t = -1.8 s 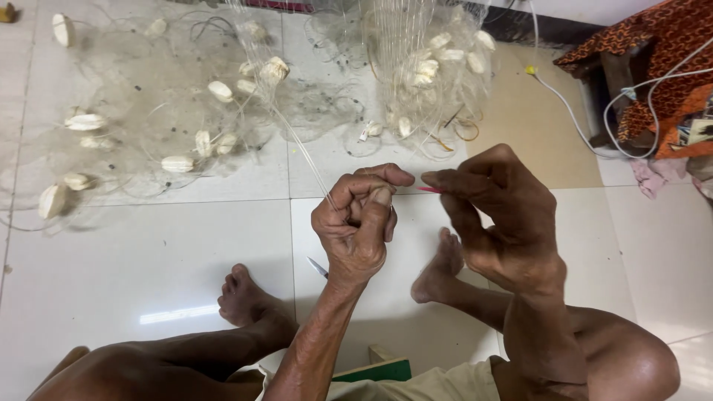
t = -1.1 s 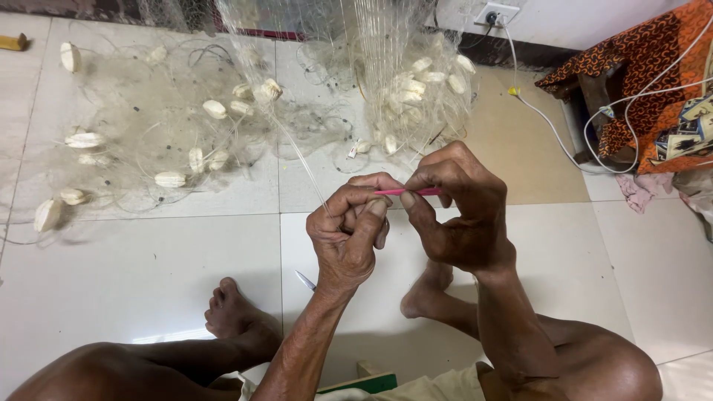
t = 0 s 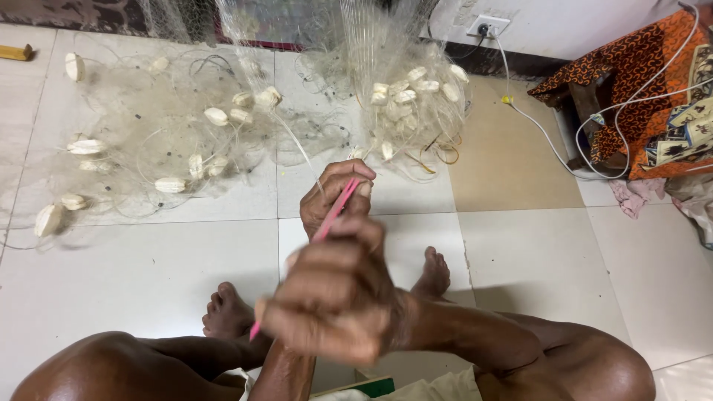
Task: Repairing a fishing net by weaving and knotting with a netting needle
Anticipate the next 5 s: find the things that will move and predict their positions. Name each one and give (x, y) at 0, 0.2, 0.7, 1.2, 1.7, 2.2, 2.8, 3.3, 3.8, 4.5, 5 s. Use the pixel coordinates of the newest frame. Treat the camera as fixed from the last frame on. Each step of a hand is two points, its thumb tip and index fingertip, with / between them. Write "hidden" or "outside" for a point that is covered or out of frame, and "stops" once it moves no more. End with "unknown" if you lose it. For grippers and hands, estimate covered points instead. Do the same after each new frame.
pink netting needle: (312, 247) (343, 284) (446, 194) (413, 245) (404, 215) (493, 242) (511, 257) (400, 272) (390, 273) (407, 274) (459, 239)
translucent fishing net with white cord and floats: (285, 128) (280, 133) (272, 142) (270, 137) (277, 135) (270, 138) (271, 136) (277, 133) (280, 134) (264, 157) (278, 165)
left hand: (361, 191)/(369, 190) (358, 188)/(360, 192) (348, 195)/(355, 200) (346, 194)/(351, 198) (353, 190)/(358, 196) (338, 188)/(340, 198) (338, 190)/(338, 199) (338, 188)/(340, 193) (343, 192)/(344, 198) (332, 200)/(338, 207) (343, 205)/(349, 213)
right hand: (262, 288)/(261, 302) (309, 336)/(316, 344) (396, 209)/(392, 218) (384, 271)/(397, 255) (395, 293)/(389, 231) (458, 235)/(447, 213) (491, 228)/(500, 264) (380, 271)/(400, 288) (368, 281)/(392, 291) (398, 259)/(396, 265) (462, 232)/(447, 255)

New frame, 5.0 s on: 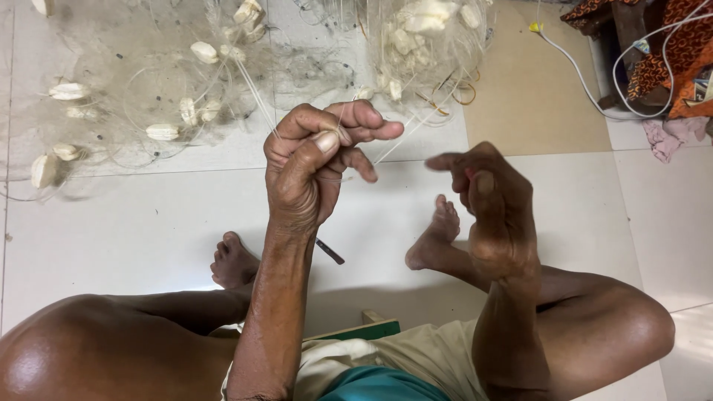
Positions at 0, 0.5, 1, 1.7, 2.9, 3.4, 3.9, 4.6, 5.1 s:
pink netting needle: (470, 176) (464, 168) (475, 150) (438, 149) (394, 147) (421, 150) (449, 150) (442, 152) (415, 159)
translucent fishing net with white cord and floats: (252, 87) (244, 101) (244, 101) (244, 103) (259, 103) (265, 89) (288, 78) (294, 74) (280, 95)
left hand: (334, 138)/(341, 146) (339, 134)/(347, 139) (346, 137)/(354, 148) (321, 119)/(329, 124) (329, 121)/(334, 126) (327, 115)/(332, 121) (359, 121)/(362, 128) (349, 116)/(351, 124) (350, 121)/(353, 127)
right hand: (475, 167)/(455, 196) (443, 160)/(446, 155) (447, 138)/(442, 135) (417, 112)/(415, 122) (403, 82)/(369, 103) (438, 107)/(433, 110) (479, 127)/(425, 93) (473, 110)/(455, 100) (443, 110)/(424, 107)

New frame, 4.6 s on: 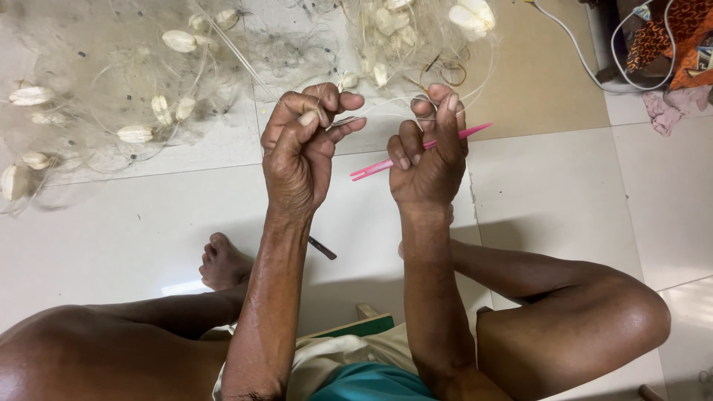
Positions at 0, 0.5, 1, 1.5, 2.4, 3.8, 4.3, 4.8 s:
pink netting needle: (423, 148) (396, 157) (461, 139) (440, 169) (432, 169) (386, 149) (419, 201) (561, 131)
translucent fishing net with white cord and floats: (251, 72) (237, 97) (232, 105) (218, 100) (213, 104) (198, 86) (202, 88) (210, 104)
left hand: (315, 117)/(319, 125) (316, 123)/(320, 129) (319, 140)/(328, 145) (324, 144)/(332, 154) (326, 144)/(332, 157) (325, 147)/(332, 145) (305, 131)/(311, 141) (301, 132)/(308, 143)
right hand: (454, 101)/(435, 90) (423, 102)/(402, 99) (475, 129)/(430, 151) (410, 164)/(408, 153) (404, 166)/(395, 158) (335, 148)/(329, 134) (402, 254)/(408, 258) (695, 110)/(657, 124)

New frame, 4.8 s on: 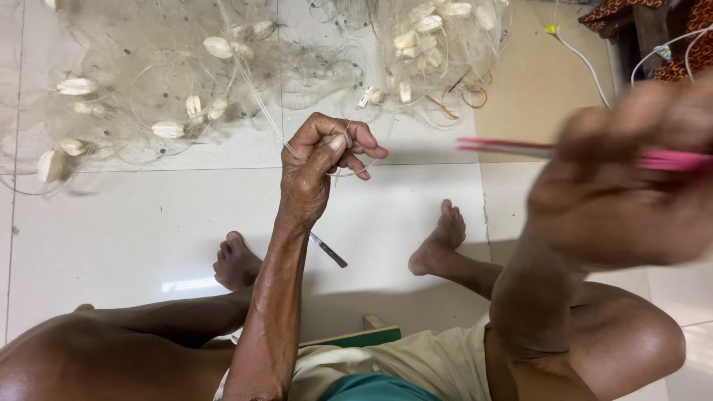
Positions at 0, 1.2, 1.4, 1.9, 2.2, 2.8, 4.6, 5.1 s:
pink netting needle: (596, 154) (577, 85) (564, 113) (454, 183) (449, 136) (419, 79) hidden hidden
translucent fishing net with white cord and floats: (262, 106) (241, 117) (237, 119) (237, 122) (239, 131) (252, 126) (247, 94) (230, 102)
left hand: (341, 138)/(346, 149) (314, 139)/(319, 148) (312, 139)/(317, 148) (312, 145)/(318, 151) (321, 160)/(327, 165) (333, 156)/(348, 153) (383, 181)/(375, 160) (382, 177)/(373, 151)
right hand: outside/(690, 154) outside/(691, 10) outside/(653, 23) (418, 233)/(437, 216) (397, 166)/(403, 179) (345, 151)/(360, 150) unknown

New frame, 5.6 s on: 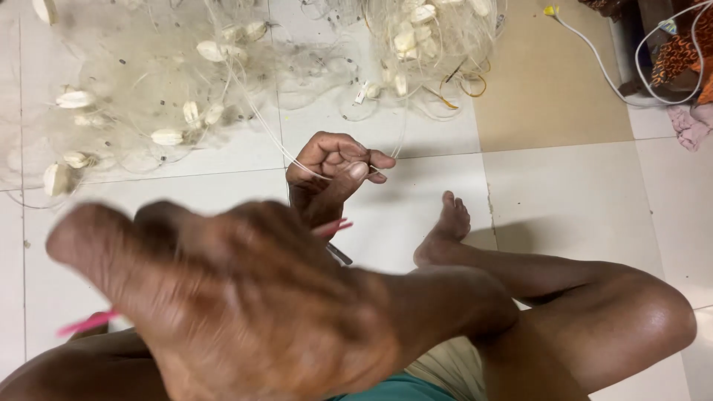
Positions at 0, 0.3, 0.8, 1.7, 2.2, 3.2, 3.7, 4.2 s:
pink netting needle: (206, 278) (213, 294) (230, 276) (175, 156) (166, 146) (228, 252) (427, 194) (329, 296)
translucent fishing net with white cord and floats: (254, 109) (253, 108) (256, 101) (252, 91) (252, 97) (250, 92) (223, 102) (218, 99)
left hand: (362, 165)/(361, 159) (355, 170)/(355, 160) (357, 168)/(357, 158) (356, 170)/(353, 166) (362, 164)/(356, 165) (316, 157)/(343, 153) (317, 144)/(325, 150) (317, 141)/(325, 142)
right hand: outside/(94, 271) (136, 334)/(126, 291) (195, 299)/(159, 268) (120, 164)/(82, 98) (112, 149)/(72, 83) (234, 249)/(188, 209) (413, 170)/(394, 167) (317, 292)/(285, 270)

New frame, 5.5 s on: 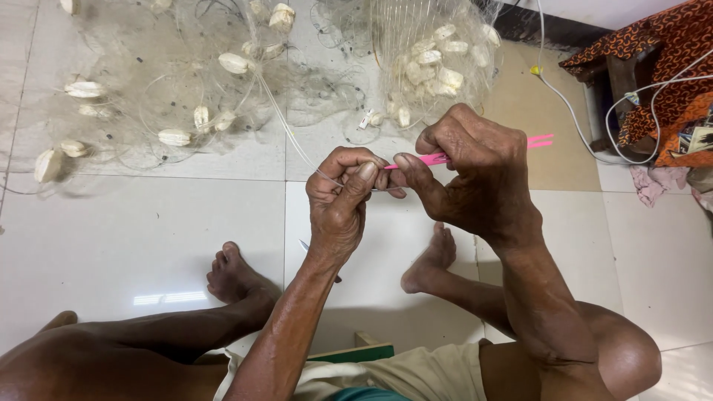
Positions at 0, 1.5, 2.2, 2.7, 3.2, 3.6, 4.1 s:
pink netting needle: (462, 155) (462, 118) (452, 137) (438, 150) (429, 161) (423, 168) (419, 169)
translucent fishing net with white cord and floats: (276, 111) (275, 120) (277, 123) (293, 121) (299, 116) stops
right hand: (400, 151)/(430, 157) (412, 102)/(437, 121) (397, 139)/(421, 156) (395, 152)/(417, 164) (386, 188)/(417, 171) (373, 197)/(393, 180) (352, 204)/(384, 187)

